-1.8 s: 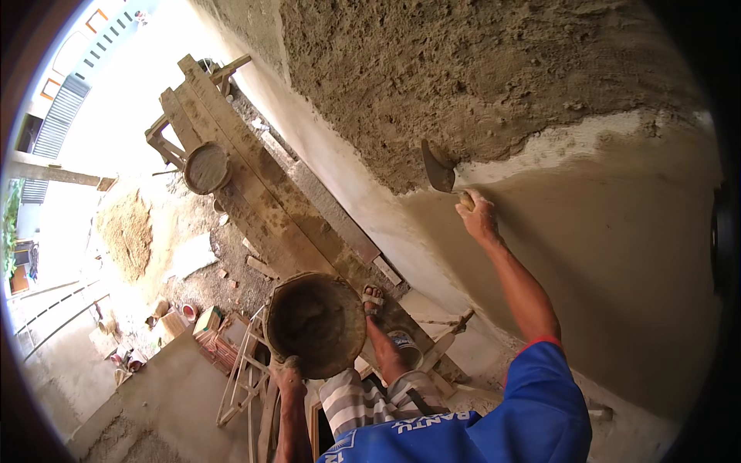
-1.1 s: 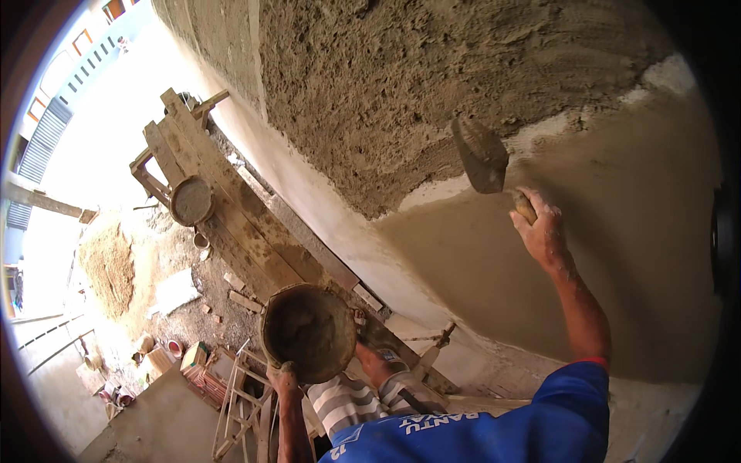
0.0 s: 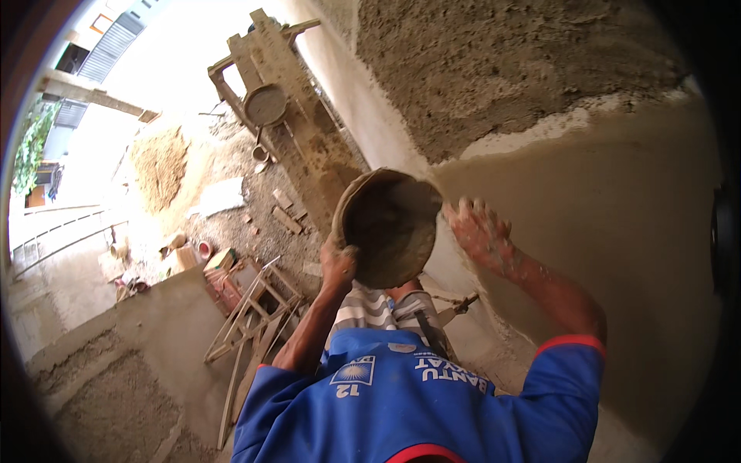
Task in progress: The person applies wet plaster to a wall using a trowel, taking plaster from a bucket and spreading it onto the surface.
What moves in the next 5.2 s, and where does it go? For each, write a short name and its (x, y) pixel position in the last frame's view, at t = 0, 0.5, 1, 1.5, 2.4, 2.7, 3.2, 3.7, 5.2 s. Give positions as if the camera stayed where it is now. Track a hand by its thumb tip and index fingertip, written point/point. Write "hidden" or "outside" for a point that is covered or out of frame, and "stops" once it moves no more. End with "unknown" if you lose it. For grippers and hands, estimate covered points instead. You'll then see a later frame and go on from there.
steel trowel with wooden handle: (426, 201) (395, 240) (389, 207) (396, 145) (454, 130) (502, 127) (522, 130) (668, 132) (418, 209)
plaster-coated white bucket: (387, 228) (386, 215) (363, 196) (313, 220) (336, 231) (337, 234) (340, 239) (342, 237) (391, 194)
left hand: (353, 247)/(353, 230) (356, 234)/(353, 211) (336, 226)/(333, 208) (295, 245)/(287, 229) (315, 254)/(310, 239) (314, 259)/(311, 239) (315, 263)/(310, 243) (313, 262)/(307, 244) (359, 216)/(358, 187)
right hand: (457, 224)/(455, 215) (415, 254)/(411, 236) (418, 226)/(416, 210) (428, 161)/(423, 153) (465, 157)/(473, 147) (511, 154)/(520, 143) (560, 176)/(570, 145) (667, 173)/(670, 157) (443, 231)/(443, 215)

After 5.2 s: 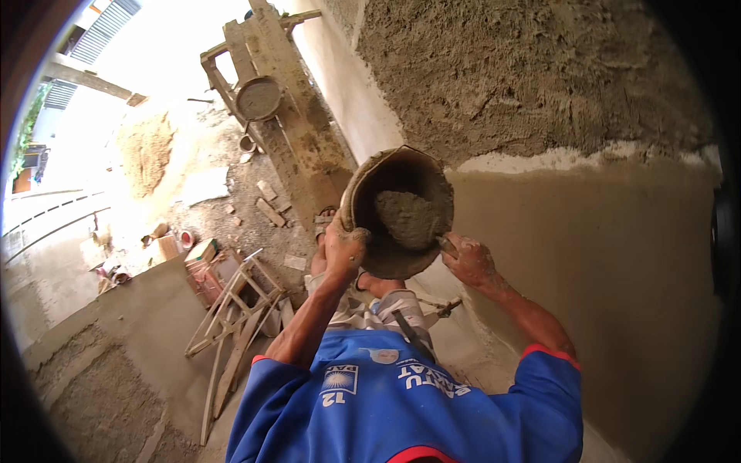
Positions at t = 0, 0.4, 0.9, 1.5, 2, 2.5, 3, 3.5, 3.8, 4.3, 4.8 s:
steel trowel with wooden handle: (421, 227) (377, 182) (368, 147) (427, 142) (447, 115) (510, 133) (405, 176) (538, 138) (406, 180) (386, 207) (371, 172)
plaster-coated white bucket: (397, 212) (348, 179) (302, 194) (337, 189) (344, 209) (341, 209) (336, 223) (351, 222) (375, 203) (365, 178) (349, 162)
left hand: (363, 232)/(363, 201) (322, 203)/(316, 184) (283, 216)/(276, 201) (314, 209)/(309, 193) (318, 229)/(314, 209) (316, 229)/(313, 209) (322, 233)/(318, 223) (327, 238)/(322, 223) (349, 220)/(344, 202) (348, 197)/(336, 170) (330, 185)/(323, 169)
right hand: (444, 252)/(446, 236) (408, 208)/(411, 188) (396, 156)/(392, 140) (442, 164)/(449, 152) (453, 139)/(463, 130) (516, 166)/(526, 158) (475, 195)/(471, 161) (540, 140)/(541, 125) (438, 200)/(429, 189) (390, 217)/(392, 207) (388, 190)/(391, 180)

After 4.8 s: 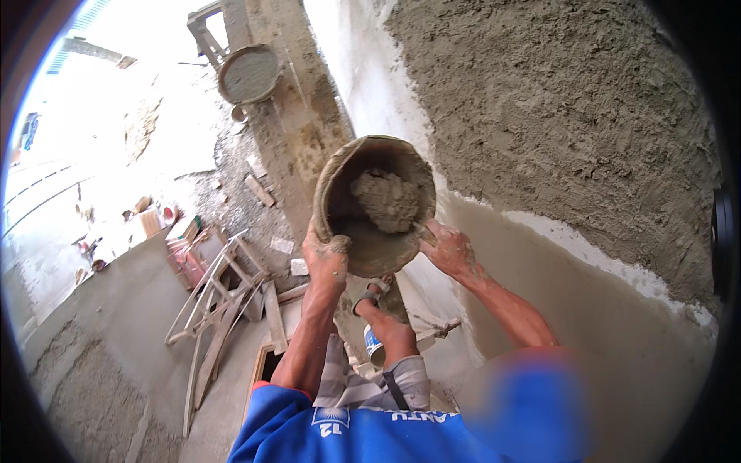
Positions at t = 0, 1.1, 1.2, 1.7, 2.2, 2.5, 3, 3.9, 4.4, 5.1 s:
steel trowel with wooden handle: (399, 212) (452, 180) (401, 212) (405, 232) (384, 225) (386, 202) (368, 165) (390, 186) (410, 204) (379, 198)
plaster-coated white bucket: (375, 205) (352, 209) (359, 212) (382, 227) (377, 214) (370, 205) (348, 191) (368, 202) (376, 201) (361, 186)
left hand: (344, 239)/(334, 210) (332, 234)/(323, 214) (341, 234)/(331, 215) (363, 245)/(355, 218) (356, 242)/(348, 219) (352, 228)/(341, 210) (331, 211)/(318, 197) (351, 223)/(339, 200) (364, 225)/(353, 196) (339, 215)/(327, 192)
right hand: (421, 242)/(426, 227) (472, 213)/(471, 192) (441, 231)/(435, 214) (422, 237)/(417, 230) (404, 246)/(404, 234) (406, 222)/(407, 208) (406, 191)/(401, 167) (407, 199)/(401, 185) (428, 209)/(421, 198) (397, 220)/(401, 208)

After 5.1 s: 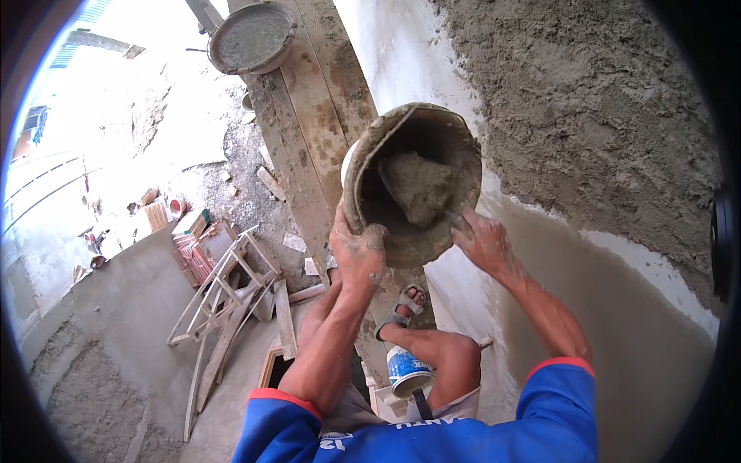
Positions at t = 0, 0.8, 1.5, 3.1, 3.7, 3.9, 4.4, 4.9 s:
steel trowel with wooden handle: (431, 203) (373, 99) (465, 112) (593, 172) (509, 234) (536, 164) (513, 312) (573, 272)
plaster-coated white bucket: (412, 184) (285, 183) (298, 215) (299, 280) (346, 260) (417, 234) (588, 314) (648, 298)
left hand: (376, 228)/(358, 190) (261, 224)/(246, 204) (268, 259)/(252, 236) (265, 344)/(235, 297) (284, 324)/(259, 266) (328, 321)/(309, 237) (478, 410)/(510, 292) (482, 462)/(472, 311)
right hand: (454, 235)/(460, 217) (431, 131)/(423, 104) (478, 139)/(487, 128) (692, 250)/(681, 156) (588, 293)/(583, 248) (569, 235)/(555, 190) (521, 338)/(511, 314) (598, 340)/(609, 288)

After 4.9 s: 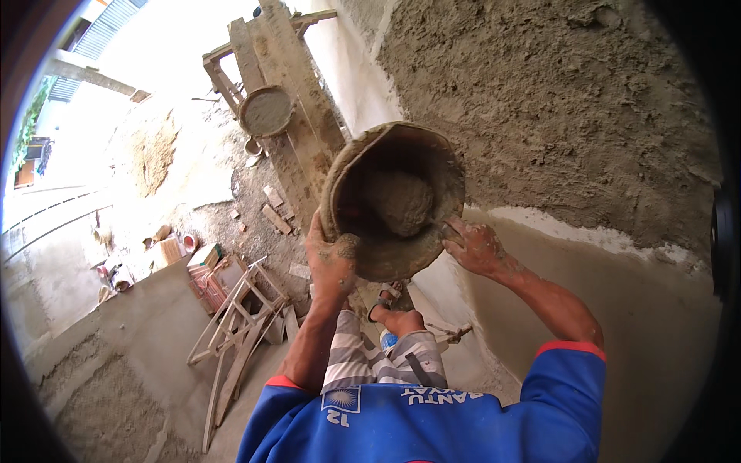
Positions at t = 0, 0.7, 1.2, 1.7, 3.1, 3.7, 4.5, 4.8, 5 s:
steel trowel with wooden handle: (417, 214) (540, 122) (408, 219) (355, 194) (371, 162) (319, 157) (392, 186) (359, 166) (346, 155)
plaster-coated white bucket: (394, 200) (287, 232) (337, 231) (345, 191) (349, 141) (276, 178) (325, 175) (337, 155) (339, 142)
left hand: (352, 236)/(340, 203) (254, 267)/(241, 247) (306, 263)/(296, 237) (311, 220)/(305, 186) (320, 173)/(310, 149) (265, 203)/(255, 194) (300, 205)/(291, 190) (317, 189)/(305, 169) (310, 174)/(302, 148)
right hand: (446, 244)/(448, 220) (555, 144)/(556, 131) (459, 242)/(446, 214) (387, 219)/(373, 199) (393, 185)/(398, 172) (353, 166)/(352, 149) (415, 206)/(414, 194) (357, 189)/(362, 177) (355, 188)/(350, 162)

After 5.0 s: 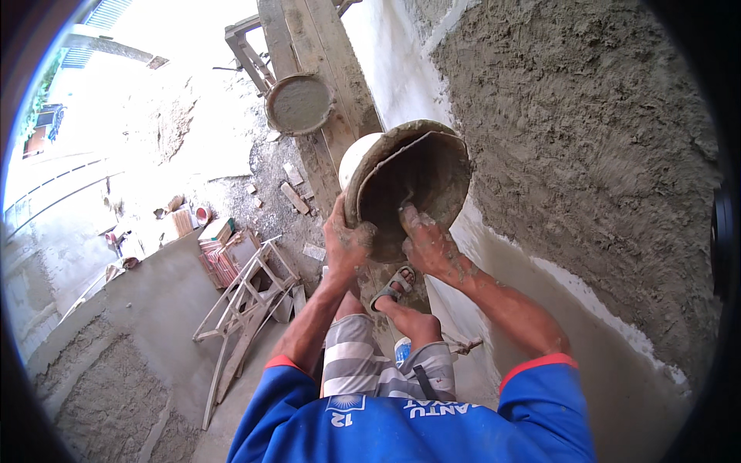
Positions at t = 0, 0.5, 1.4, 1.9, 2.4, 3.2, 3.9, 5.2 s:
steel trowel with wooden handle: (406, 197) (437, 202) (459, 201) (407, 202) (414, 177) (571, 79) (488, 136) (437, 247)
plaster-coated white bucket: (405, 190) (411, 186) (443, 182) (416, 178) (373, 156) (294, 212) (384, 216) (399, 212)
left hand: (366, 226)/(357, 189) (360, 215)/(357, 173) (402, 210)/(408, 163) (375, 222)/(359, 189) (338, 198)/(322, 174) (277, 242)/(264, 229) (362, 244)/(347, 224) (374, 243)/(359, 225)
right hand: (412, 239)/(410, 208) (454, 232)/(443, 207) (467, 221)/(460, 202) (418, 235)/(425, 212) (439, 213)/(447, 196) (568, 109)/(576, 98) (488, 160)/(497, 155) (529, 270)/(518, 227)

